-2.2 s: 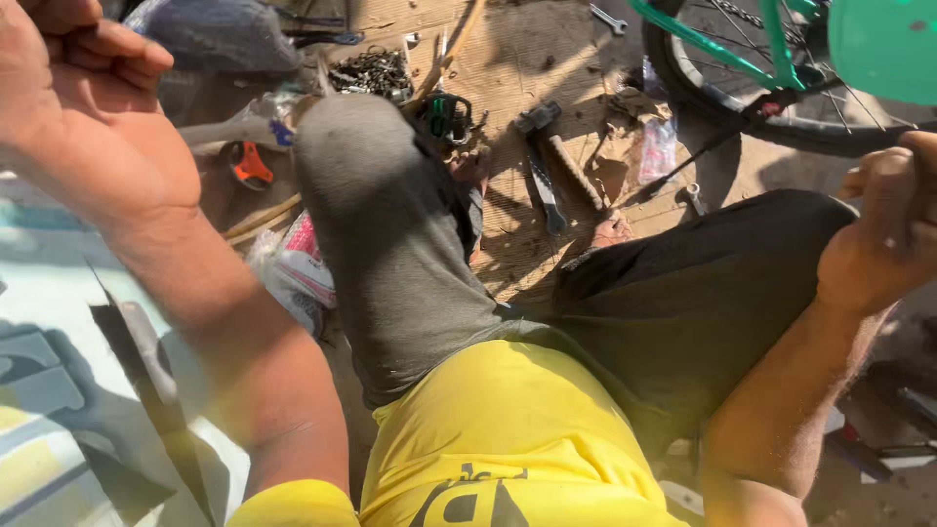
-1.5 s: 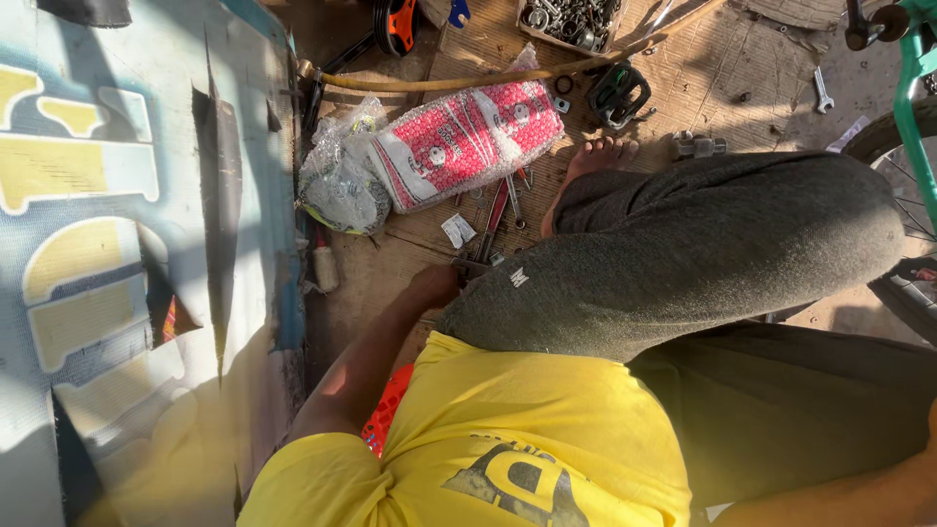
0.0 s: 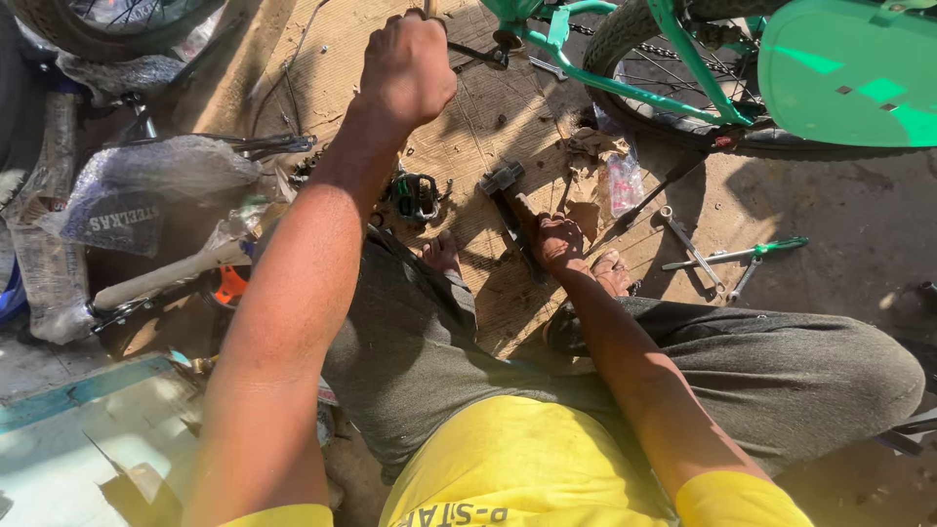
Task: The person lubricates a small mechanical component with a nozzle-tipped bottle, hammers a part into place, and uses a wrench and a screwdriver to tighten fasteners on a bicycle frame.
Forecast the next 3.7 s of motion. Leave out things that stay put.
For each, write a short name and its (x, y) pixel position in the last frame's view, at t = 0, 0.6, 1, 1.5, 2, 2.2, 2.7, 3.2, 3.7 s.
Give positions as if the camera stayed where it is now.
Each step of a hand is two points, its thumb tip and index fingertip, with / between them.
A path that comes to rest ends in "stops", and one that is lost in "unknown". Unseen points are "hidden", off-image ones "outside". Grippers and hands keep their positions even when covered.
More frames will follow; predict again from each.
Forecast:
wooden-handled hammer: (521, 218) (550, 122) (526, 86) (530, 98) (795, 199) (887, 322) (609, 123) (530, 156) (538, 215)
black crank arm: (474, 56) (467, 74) (468, 82) (472, 76) (474, 70) (479, 79) (485, 71) (482, 83) hidden
left hand: (424, 59)/(422, 48) outside/(418, 12) (421, 17)/(424, 18) (433, 24)/(430, 9) (433, 36)/(435, 28) (435, 44)/(437, 38) (441, 54)/(442, 48) (438, 58)/(436, 46) unknown
right hand: (534, 238)/(539, 229) (545, 166)/(544, 164) (518, 117)/(516, 140) (512, 125)/(531, 118) (652, 195)/(664, 157) (723, 197)/(712, 193) (547, 167)/(560, 173) (526, 196)/(531, 199) (543, 217)/(553, 216)

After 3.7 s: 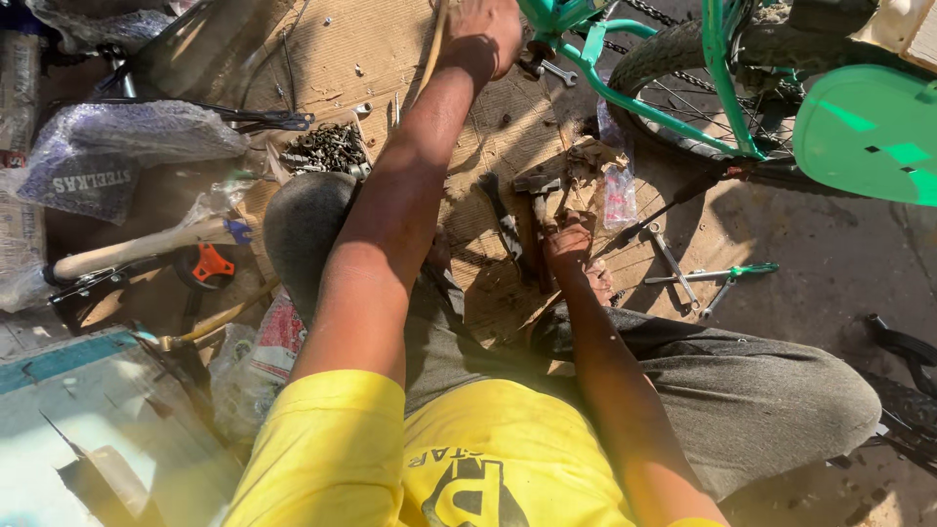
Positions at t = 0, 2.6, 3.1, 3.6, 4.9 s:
wooden-handled hammer: (543, 222) (510, 227) stops
right hand: (547, 225)/(557, 225) (444, 164)/(444, 154) (498, 79)/(501, 69) (494, 87)/(497, 75) (499, 77)/(497, 70)

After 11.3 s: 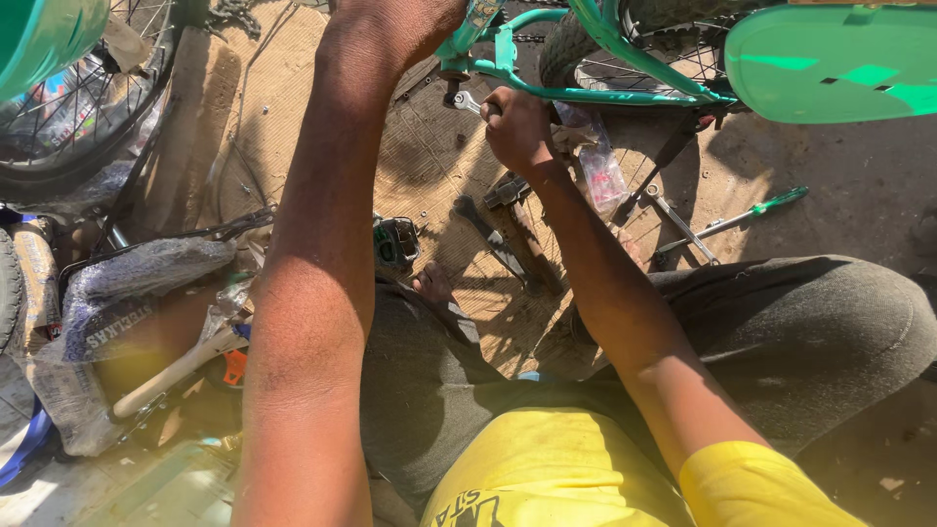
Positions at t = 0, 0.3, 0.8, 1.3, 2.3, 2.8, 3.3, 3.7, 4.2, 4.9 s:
small silver wrench: (473, 105) (459, 112) (480, 225) (481, 243) (482, 277) stops
black bicycle pedal: (397, 242) (397, 242) (397, 242) (398, 236) (911, 294) (806, 222) (710, 157) outside (677, 316) (588, 195)
oil bottle with red nozzle: hidden hidden hidden hidden outside outside outside (792, 499) outside (748, 130)
right hand: (486, 106)/(484, 108) (466, 121)/(464, 122) (487, 223)/(491, 208) (420, 239)/(415, 218) (729, 180)/(767, 152) (724, 259)/(804, 239) (692, 482)/(683, 483) (773, 454)/(786, 474) (805, 219)/(896, 150) (606, 203)/(650, 141)

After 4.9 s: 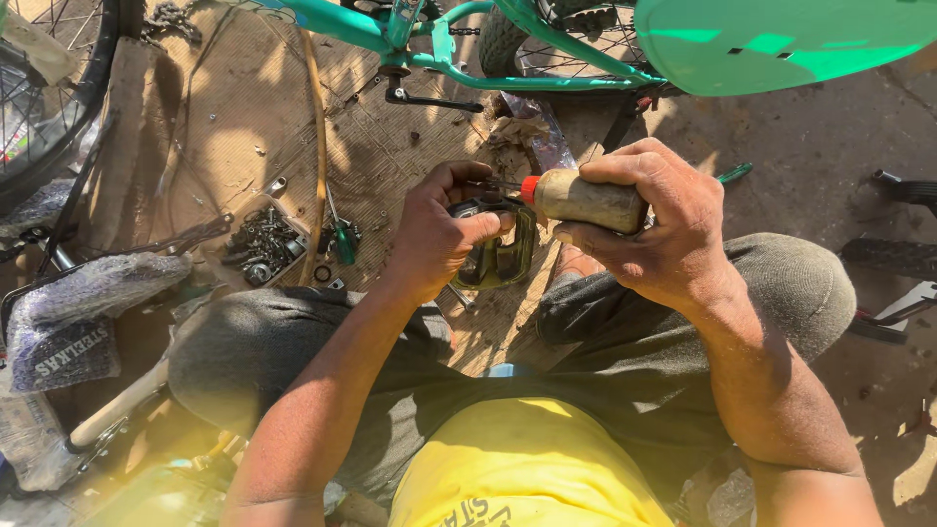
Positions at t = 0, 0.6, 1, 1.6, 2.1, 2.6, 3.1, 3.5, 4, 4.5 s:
black bicycle pedal: (493, 243) (494, 250) (467, 226) (408, 159) (374, 141) (383, 140) (440, 169) (483, 179) (490, 158) (493, 159)
oil bottle with red nozzle: (586, 199) (597, 251) (569, 243) (512, 162) (502, 164) (498, 172) (546, 168) (580, 124) (591, 112) (586, 119)
left hand: (503, 223)/(488, 172) (508, 230)/(480, 160) (465, 237)/(448, 144) (396, 138)/(365, 116) (323, 123)/(334, 113) (353, 131)/(335, 102) (437, 160)/(416, 125) (489, 174)/(463, 102) (498, 143)/(475, 80) (504, 145)/(492, 101)
right hand: (554, 229)/(586, 169) (563, 245)/(589, 188) (543, 238)/(560, 180) (508, 157)/(533, 152) (502, 159)/(525, 160) (496, 169)/(517, 168) (544, 155)/(555, 145) (573, 127)/(597, 110) (574, 123)/(599, 110) (492, 210)/(494, 201)

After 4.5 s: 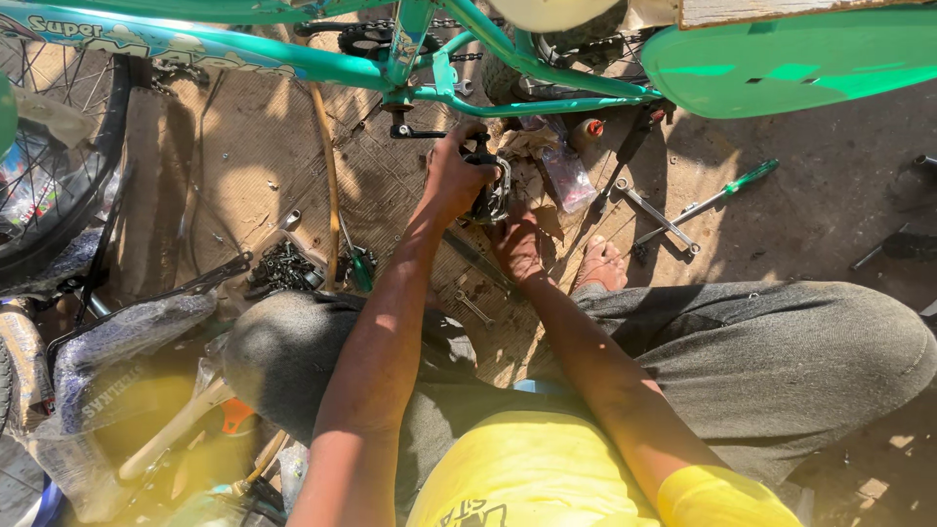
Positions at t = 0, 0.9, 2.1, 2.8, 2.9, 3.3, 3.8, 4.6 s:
long flat dark wrench: (477, 261) (493, 286) (537, 271) (552, 155) (551, 149) (421, 156) (597, 157) (530, 174)
right hand: (494, 228)/(496, 219) (505, 279)/(507, 269) (532, 276)/(536, 276) (549, 151)/(547, 143) (551, 148)/(547, 142) (425, 172)/(427, 160) (628, 148)/(626, 119) (590, 175)/(568, 177)

